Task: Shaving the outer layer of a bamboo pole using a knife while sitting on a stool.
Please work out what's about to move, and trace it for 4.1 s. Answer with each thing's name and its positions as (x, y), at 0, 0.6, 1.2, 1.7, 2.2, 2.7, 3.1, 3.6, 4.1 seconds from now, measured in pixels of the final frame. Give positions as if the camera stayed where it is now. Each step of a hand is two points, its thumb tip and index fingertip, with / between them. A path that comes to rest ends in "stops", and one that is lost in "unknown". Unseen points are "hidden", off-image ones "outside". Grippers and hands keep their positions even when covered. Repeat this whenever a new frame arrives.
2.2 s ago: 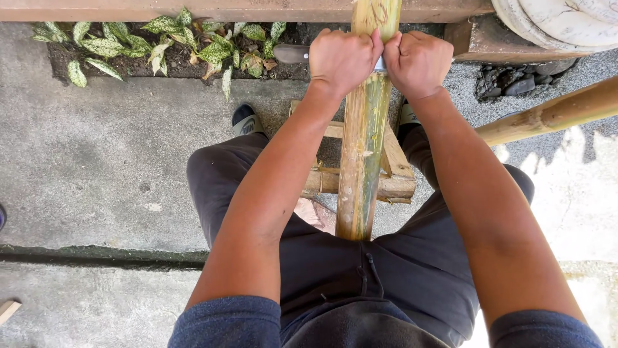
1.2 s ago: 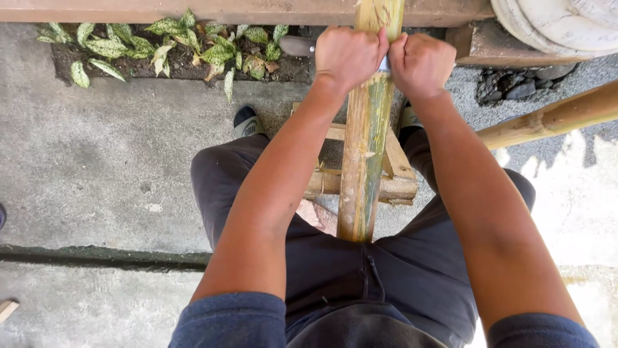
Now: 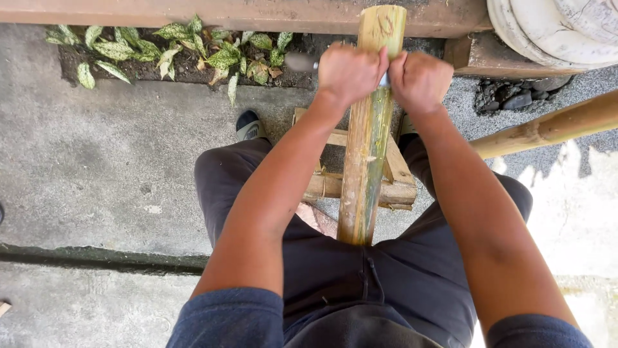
knife with brown handle: (377, 76) (375, 82) (374, 81) (375, 75) (372, 90) (372, 87) (373, 93) (370, 84) (368, 111)
left hand: (387, 50)/(360, 80) (385, 57)/(361, 82) (382, 55)/(363, 78) (383, 48)/(363, 72) (380, 66)/(359, 90) (381, 62)/(359, 88) (379, 71)/(357, 95) (377, 58)/(359, 81) (374, 88)/(357, 112)
right hand: (401, 52)/(406, 78) (400, 55)/(406, 75) (397, 53)/(404, 75) (397, 54)/(404, 75) (393, 63)/(401, 81) (393, 67)/(401, 86) (394, 72)/(402, 93) (393, 60)/(400, 79) (389, 91)/(395, 109)

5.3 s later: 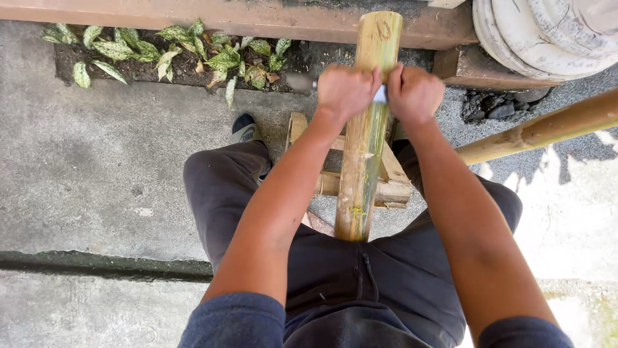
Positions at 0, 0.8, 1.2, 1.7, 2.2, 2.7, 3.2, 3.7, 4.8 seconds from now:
knife with brown handle: (372, 93) (374, 78) (368, 149) (367, 131) (372, 89) (371, 102) (369, 139) (362, 204) (373, 93)
left hand: (379, 71)/(356, 99) (378, 52)/(357, 79) (373, 131)/(351, 147) (370, 111)/(348, 132) (374, 66)/(356, 85) (371, 78)/(353, 99) (371, 118)/(353, 134) (363, 186)/(346, 201) (377, 70)/(359, 89)
right hand: (397, 64)/(401, 86) (399, 49)/(400, 69) (390, 127)/(390, 142) (389, 106)/(392, 126) (396, 65)/(397, 82) (395, 77)/(396, 95) (390, 115)/(395, 133) (382, 184)/(387, 200) (397, 70)/(398, 86)

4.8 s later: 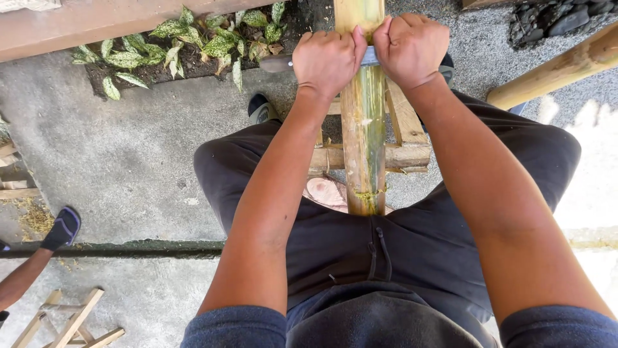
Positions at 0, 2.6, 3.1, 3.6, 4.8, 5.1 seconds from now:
knife with brown handle: (361, 56) (364, 30) (364, 51) (365, 54) (366, 40) (367, 51)
left hand: (358, 27)/(344, 55) (362, 1)/(341, 33) (359, 23)/(342, 56) (361, 25)/(344, 53) (363, 12)/(346, 45) (363, 24)/(345, 54)

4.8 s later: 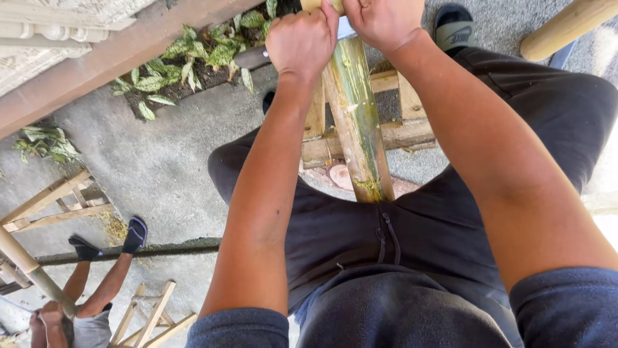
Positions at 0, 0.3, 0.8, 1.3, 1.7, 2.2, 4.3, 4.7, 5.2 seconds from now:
knife with brown handle: (338, 30) (341, 42) (339, 43) (346, 75) (362, 130) (371, 184) (332, 21) (336, 40) (339, 50)
left hand: (326, 2)/(319, 40) (328, 15)/(320, 50) (325, 18)/(319, 51) (334, 50)/(326, 77) (352, 108)/(344, 128) (365, 167)/(356, 182) outside/(313, 28) (324, 12)/(316, 47) (327, 22)/(319, 56)
right hand: outside/(365, 15) (358, 3)/(367, 24) (354, 2)/(367, 24) (359, 35)/(373, 53) (376, 96)/(390, 112) (384, 159)/(399, 171) outside outside/(366, 20) (354, 6)/(367, 27)

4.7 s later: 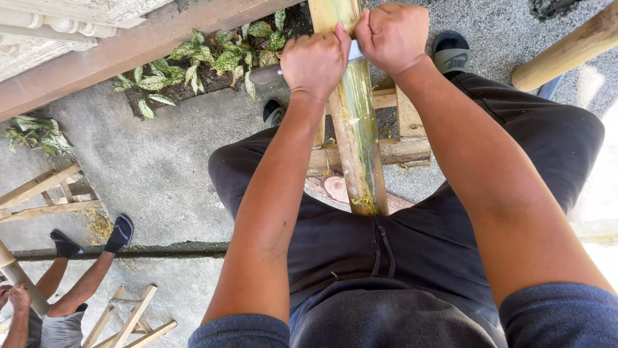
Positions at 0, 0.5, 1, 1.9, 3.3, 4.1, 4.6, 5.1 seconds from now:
knife with brown handle: (348, 52) (350, 62) (351, 65) (359, 87) (371, 163) (346, 31) (356, 72) (372, 167)
left hand: (339, 25)/(328, 57) (341, 35)/(330, 66) (341, 38)/(331, 68) (351, 63)/(340, 89) (366, 141)/(354, 161) (336, 0)/(325, 33) (347, 47)/(336, 81) (365, 148)/(355, 164)
right hand: (366, 14)/(378, 35) (367, 22)/(378, 42) (368, 28)/(378, 47) (374, 52)/(386, 71) (384, 132)/(395, 147) outside/(376, 10) (370, 32)/(387, 54) (387, 139)/(399, 154)

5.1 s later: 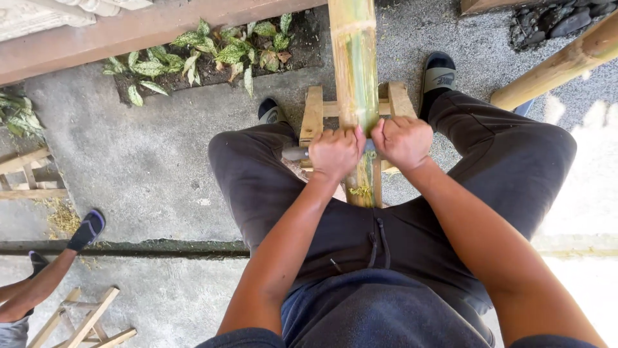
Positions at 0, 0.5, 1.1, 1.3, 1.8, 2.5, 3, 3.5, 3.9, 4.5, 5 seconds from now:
knife with brown handle: (363, 146) (348, 105) (332, 11) (334, 14) (336, 16) (341, 31) (337, 17) (337, 7) (341, 11) (339, 2) (343, 5)
left hand: (359, 127)/(348, 143) (343, 85)/(333, 109) outside/(318, 12) outside/(320, 23) outside/(324, 18) (331, 0)/(325, 33) outside/(322, 21) outside/(325, 16) outside/(326, 16) outside/(325, 15) outside/(329, 16)
right hand: (379, 120)/(388, 135) (361, 76)/(373, 91) outside outside outside outside/(366, 12) outside outside outside outside outside

